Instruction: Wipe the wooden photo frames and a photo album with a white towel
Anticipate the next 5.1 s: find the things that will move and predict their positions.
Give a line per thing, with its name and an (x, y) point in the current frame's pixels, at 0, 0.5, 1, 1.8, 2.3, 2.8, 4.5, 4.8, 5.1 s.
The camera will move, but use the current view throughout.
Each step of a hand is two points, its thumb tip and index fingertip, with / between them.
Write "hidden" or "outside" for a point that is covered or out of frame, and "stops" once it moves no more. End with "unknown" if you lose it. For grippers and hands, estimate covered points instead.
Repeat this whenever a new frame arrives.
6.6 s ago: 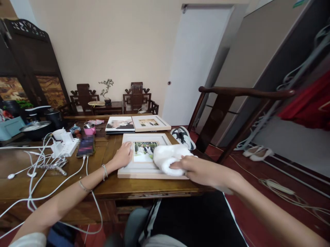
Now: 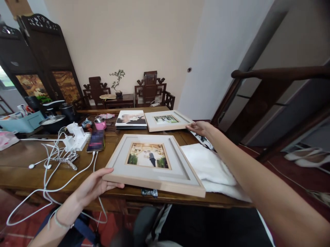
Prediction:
white towel: (211, 170) (211, 170) (233, 181) (217, 172) (218, 175) (224, 172) (227, 145) (225, 130) (191, 144)
wooden frame with golden wedding photo: (150, 159) (149, 158) (146, 155) (142, 150) (144, 151) (145, 150) (148, 153) (159, 157) (161, 158)

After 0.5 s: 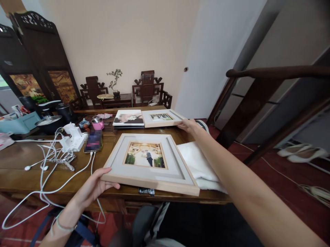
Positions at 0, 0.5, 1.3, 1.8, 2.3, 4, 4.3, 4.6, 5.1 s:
white towel: (202, 166) (227, 178) (212, 170) (214, 172) (219, 170) (220, 143) (218, 128) (187, 143) (179, 132)
wooden frame with golden wedding photo: (146, 158) (144, 155) (140, 151) (141, 151) (142, 151) (146, 153) (157, 157) (159, 158) (156, 157)

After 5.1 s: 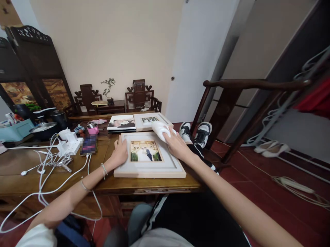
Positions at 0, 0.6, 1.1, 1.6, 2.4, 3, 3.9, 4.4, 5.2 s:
white towel: (163, 132) (156, 139) (147, 137) (171, 155) (167, 156) (160, 137) (169, 158) (163, 136) (159, 139)
left hand: (124, 152)/(127, 141) (125, 152)/(130, 146) (124, 153)/(132, 147) (124, 154)/(131, 146) (126, 153)/(130, 146) (126, 153)/(130, 145) stops
right hand: (173, 145)/(161, 136) (167, 149)/(151, 141) (147, 143)/(139, 141) (177, 168)/(160, 164) (171, 170)/(155, 163) (158, 145)/(149, 140) (175, 175)/(159, 172) (162, 143)/(154, 139) (160, 148)/(147, 146)

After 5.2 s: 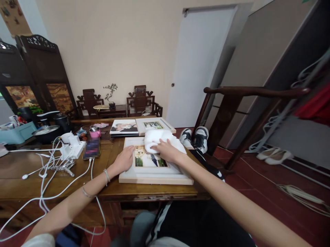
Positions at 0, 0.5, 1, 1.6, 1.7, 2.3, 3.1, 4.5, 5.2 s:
white towel: (163, 142) (158, 150) (155, 160) (155, 163) (182, 163) (170, 137) (170, 141) (168, 138) (168, 150)
right hand: (164, 152)/(151, 149) (156, 160)/(143, 154) (164, 172)/(148, 175) (156, 178)/(144, 177) (184, 181)/(168, 178) (167, 143)/(158, 142) (175, 148)/(164, 150) (166, 147)/(158, 143) (170, 160)/(157, 153)

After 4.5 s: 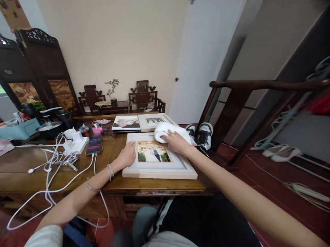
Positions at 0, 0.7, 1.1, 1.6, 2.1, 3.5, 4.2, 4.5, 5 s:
white towel: (171, 134) (171, 146) (171, 143) (170, 139) (174, 161) (163, 137) (157, 135) (156, 152) (153, 137)
left hand: (135, 149)/(140, 146) (136, 149)/(140, 147) (136, 149)/(138, 144) (136, 149)/(139, 145) (136, 149)/(139, 146) (136, 150)/(139, 147) (137, 150)/(141, 147) (138, 150)/(142, 146) (138, 146)/(140, 139)
right hand: (169, 143)/(161, 140) (173, 157)/(160, 150) (174, 155)/(161, 152) (170, 148)/(158, 143) (184, 176)/(163, 174) (164, 147)/(151, 143) (158, 146)/(145, 142) (164, 161)/(146, 163) (151, 148)/(138, 144)

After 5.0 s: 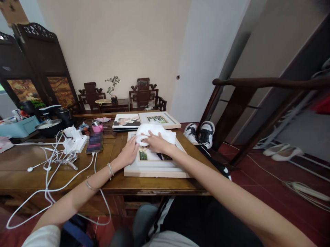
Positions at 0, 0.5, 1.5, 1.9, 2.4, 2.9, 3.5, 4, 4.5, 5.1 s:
white towel: (155, 135) (168, 154) (172, 159) (184, 160) (176, 133) (155, 133) (188, 158) (173, 131) (185, 165) (170, 145)
right hand: (152, 146)/(139, 142) (175, 165)/(156, 169) (169, 176)/(151, 170) (195, 178)/(170, 174) (179, 141)/(166, 137) (152, 139)/(146, 139) (204, 168)/(182, 170) (170, 138)/(162, 135) (193, 181)/(171, 176) (179, 156)/(161, 154)

